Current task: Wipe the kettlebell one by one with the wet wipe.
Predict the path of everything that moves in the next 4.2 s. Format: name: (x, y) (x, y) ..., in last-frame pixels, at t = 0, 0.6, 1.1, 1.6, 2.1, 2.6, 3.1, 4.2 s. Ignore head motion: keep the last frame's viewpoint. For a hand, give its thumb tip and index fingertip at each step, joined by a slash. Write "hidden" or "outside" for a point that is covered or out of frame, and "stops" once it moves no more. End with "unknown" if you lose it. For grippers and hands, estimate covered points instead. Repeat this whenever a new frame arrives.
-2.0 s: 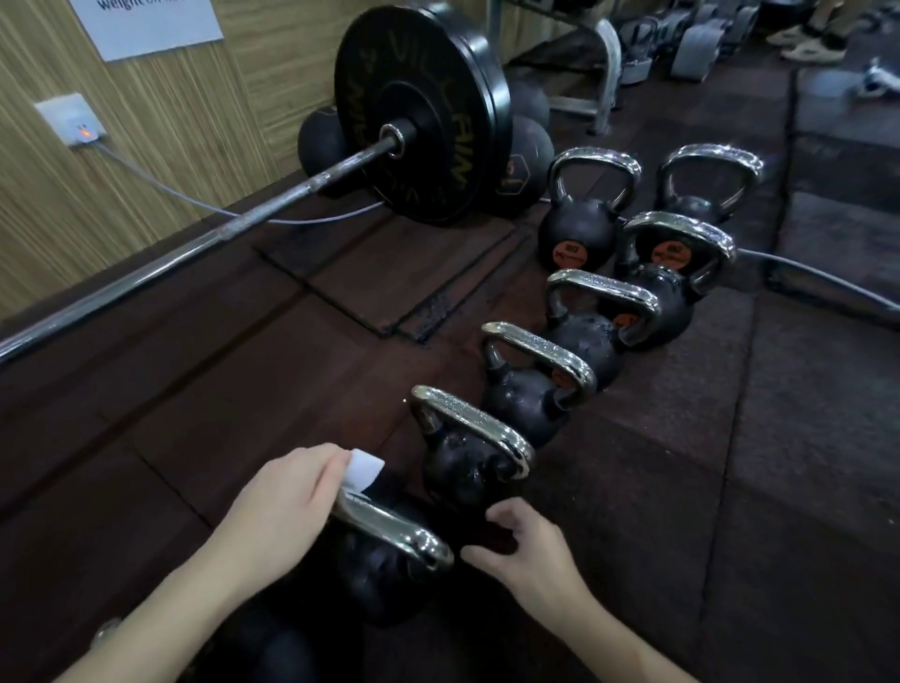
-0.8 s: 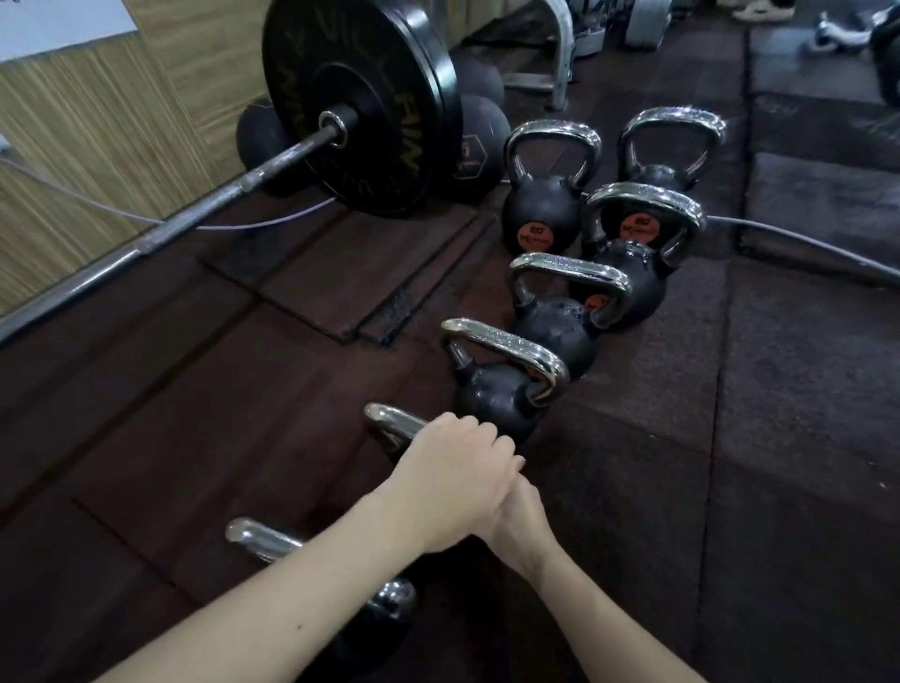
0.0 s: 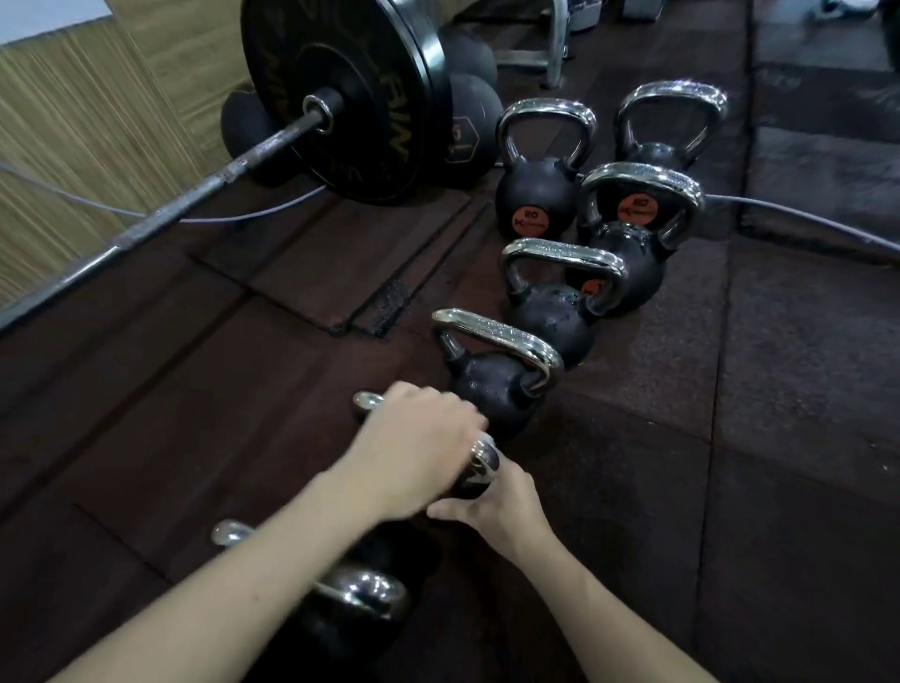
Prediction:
white wet wipe: hidden hidden hidden (450, 426) (397, 404) (411, 407) (426, 410) (473, 313)
left hand: (464, 437)/(455, 453) (447, 434)/(437, 443) (503, 463)/(487, 475) (421, 444)/(426, 449) (379, 384)/(390, 418) (449, 416)/(447, 436) (414, 419)/(428, 404) (459, 302)/(457, 329)
right hand: (439, 511)/(461, 461) (430, 517)/(457, 459) (469, 496)/(475, 475) (428, 523)/(458, 451) (429, 526)/(465, 440) (427, 520)/(463, 438) (424, 523)/(466, 438) (499, 428)/(525, 359)

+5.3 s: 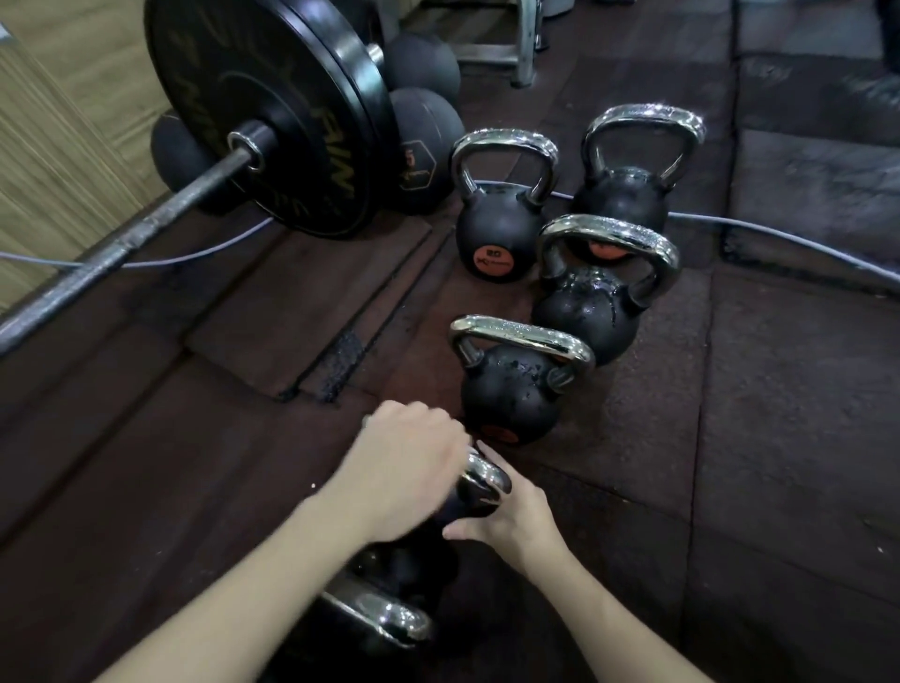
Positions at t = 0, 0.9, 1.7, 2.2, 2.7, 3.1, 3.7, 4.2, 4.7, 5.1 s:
white wet wipe: hidden (403, 407) (473, 442) (466, 291) (556, 334) (561, 333) (523, 331) (493, 329) (589, 348) (508, 323)
left hand: (457, 452)/(447, 458) (373, 406)/(381, 433) (449, 443)/(447, 453) (444, 301)/(451, 300) (567, 333)/(545, 339) (577, 332)/(547, 349) (532, 314)/(529, 304) (496, 296)/(502, 320) (573, 345)/(572, 337) (497, 328)/(501, 304)
right hand: (450, 541)/(470, 456) (446, 542)/(477, 447) (442, 546)/(471, 453) (522, 436)/(543, 371) (525, 424)/(540, 374) (525, 426)/(542, 374) (523, 430)/(546, 371) (522, 427)/(543, 369) (521, 424)/(546, 371) (523, 426)/(548, 362)

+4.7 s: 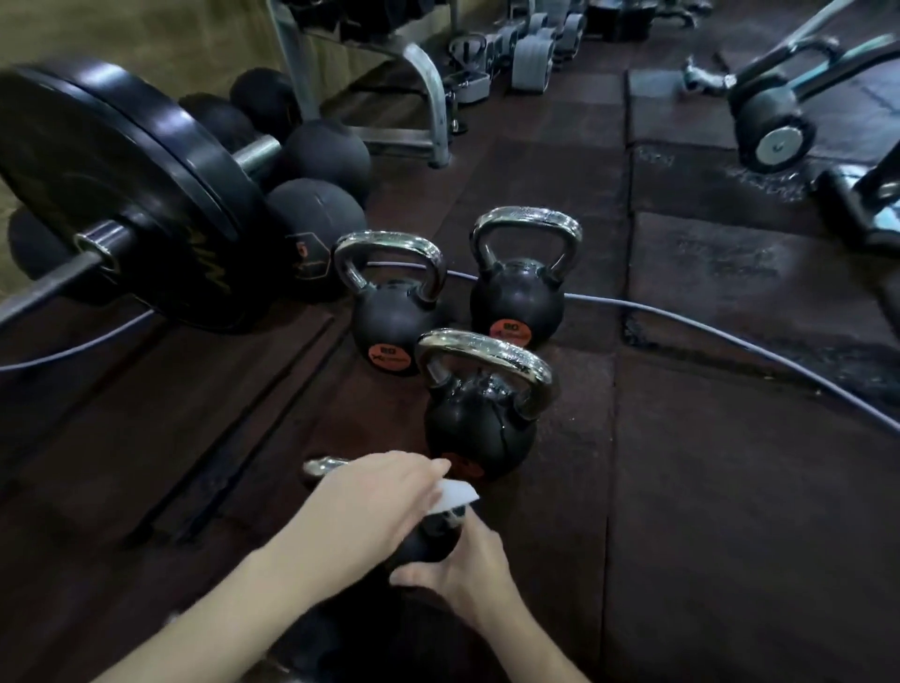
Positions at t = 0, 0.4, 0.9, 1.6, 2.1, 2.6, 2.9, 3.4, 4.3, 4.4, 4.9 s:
white wet wipe: (453, 494) (359, 469) (441, 478) (534, 354) (455, 347) (556, 358) (469, 333) (520, 375) (523, 355) (486, 337) (311, 234)
left hand: (430, 497)/(437, 477) (339, 482)/(355, 443) (427, 483)/(439, 473) (523, 359)/(521, 338) (447, 327)/(435, 346) (536, 341)/(523, 353) (453, 329)/(480, 331) (534, 330)/(514, 348) (515, 342)/(499, 352) (478, 324)/(476, 343) (288, 225)/(310, 252)
right hand: (391, 580)/(427, 502) (390, 587)/(432, 486) (389, 588)/(428, 488) (480, 455)/(501, 390) (485, 462)/(512, 396) (484, 456)/(514, 393) (485, 457)/(516, 390) (484, 456)/(514, 395) (479, 457)/(510, 403) (477, 460)/(507, 397) unknown

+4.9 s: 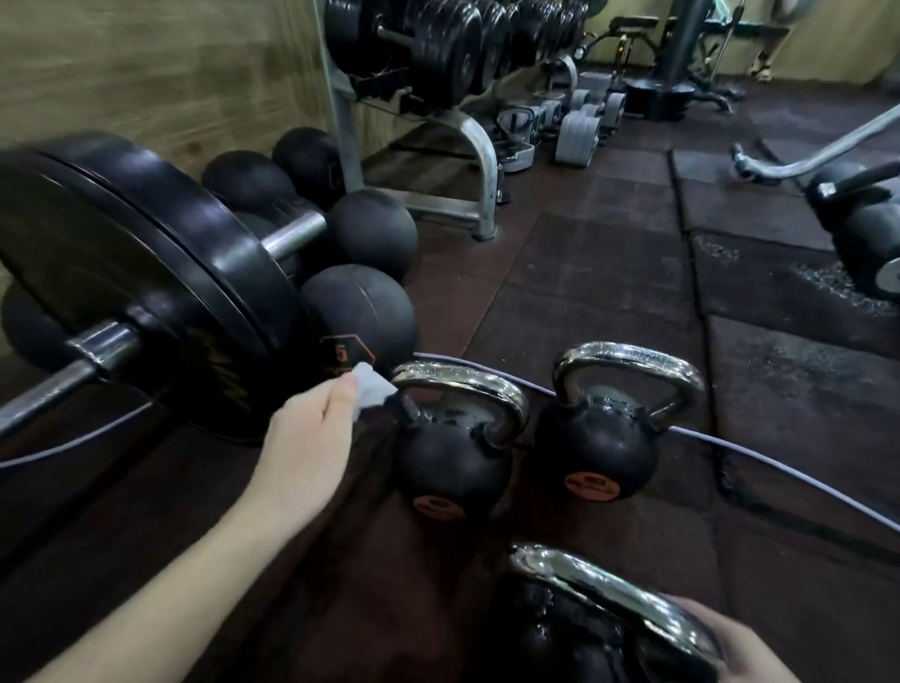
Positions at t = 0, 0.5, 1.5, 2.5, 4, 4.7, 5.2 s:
white wet wipe: (371, 386) (498, 381) (457, 363) (425, 380) (490, 399) (488, 357) (629, 344)
left hand: (344, 376)/(366, 408) (507, 383)/(485, 379) (524, 385)/(506, 404) (420, 352)/(413, 386) (498, 365)/(485, 373) (480, 359)/(493, 359) (705, 391)/(688, 364)

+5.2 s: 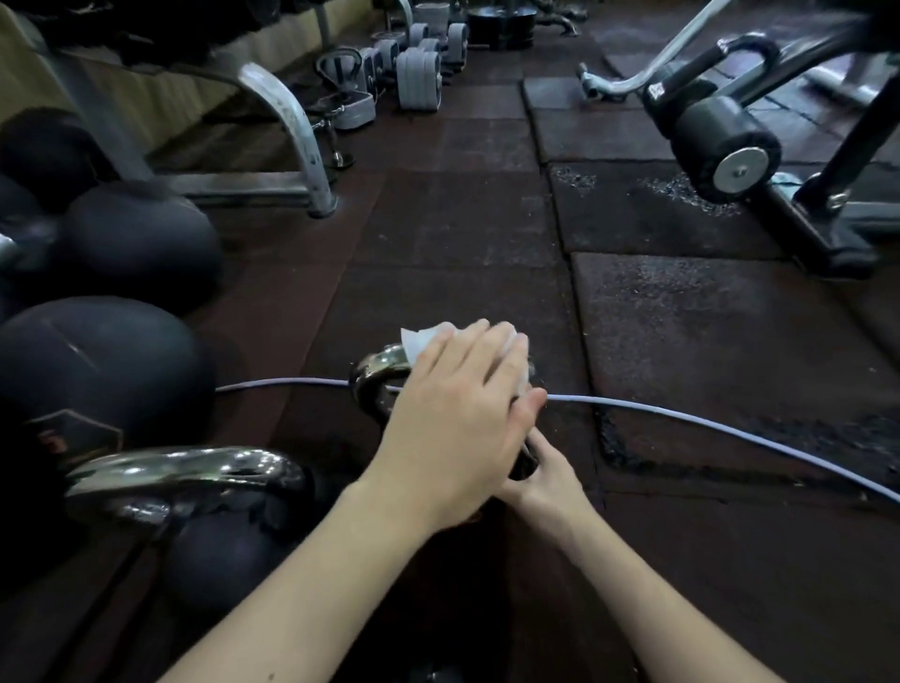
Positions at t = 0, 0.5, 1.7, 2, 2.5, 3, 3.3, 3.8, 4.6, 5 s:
white wet wipe: (426, 344) (396, 371) (411, 385) (415, 388) (415, 366) (415, 343) (519, 353) (446, 414) (261, 569) outside
left hand: (526, 390)/(511, 349) (389, 332)/(385, 379) (533, 352)/(521, 349) (402, 332)/(384, 361) (534, 357)/(505, 360) (390, 348)/(400, 372) (508, 369)/(479, 363) (448, 334)/(454, 305) (235, 587)/(227, 625) outside
right hand: (469, 477)/(497, 411) (474, 476)/(499, 411) (474, 474)/(510, 407) (471, 477)/(504, 408) (471, 476)/(500, 411) (474, 476)/(500, 412) (470, 480)/(493, 415) (471, 480)/(490, 421) (448, 521)/(484, 479) outside

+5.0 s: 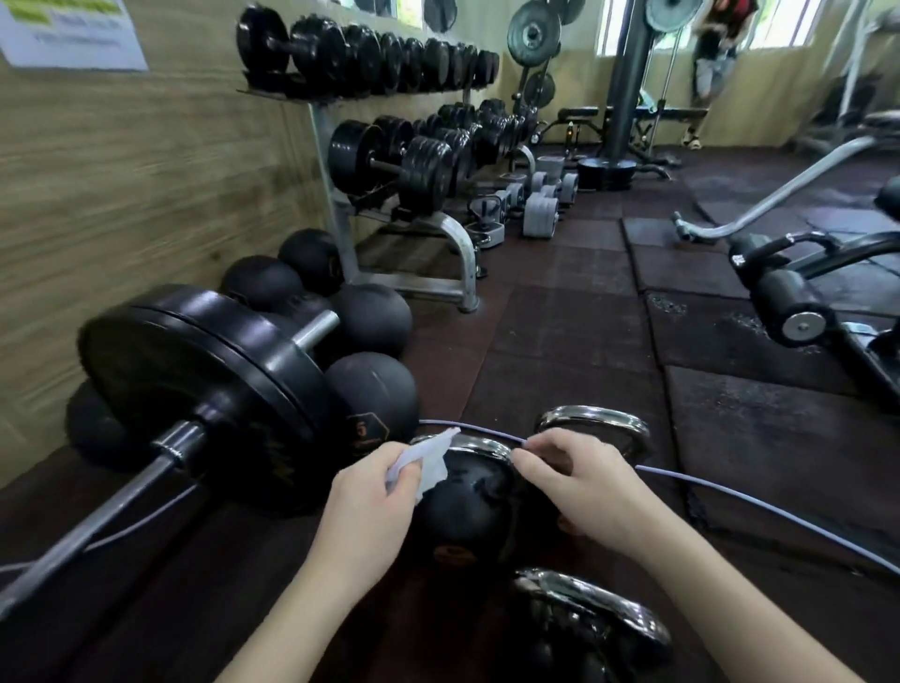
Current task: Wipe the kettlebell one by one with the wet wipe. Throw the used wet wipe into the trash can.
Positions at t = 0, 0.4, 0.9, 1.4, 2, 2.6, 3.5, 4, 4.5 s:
white wet wipe: (426, 459) (118, 124) hidden hidden hidden hidden hidden hidden hidden
left hand: (410, 466)/(420, 491) (86, 132)/(113, 153) unknown
right hand: (515, 452)/(519, 458) (282, 166)/(326, 219) unknown

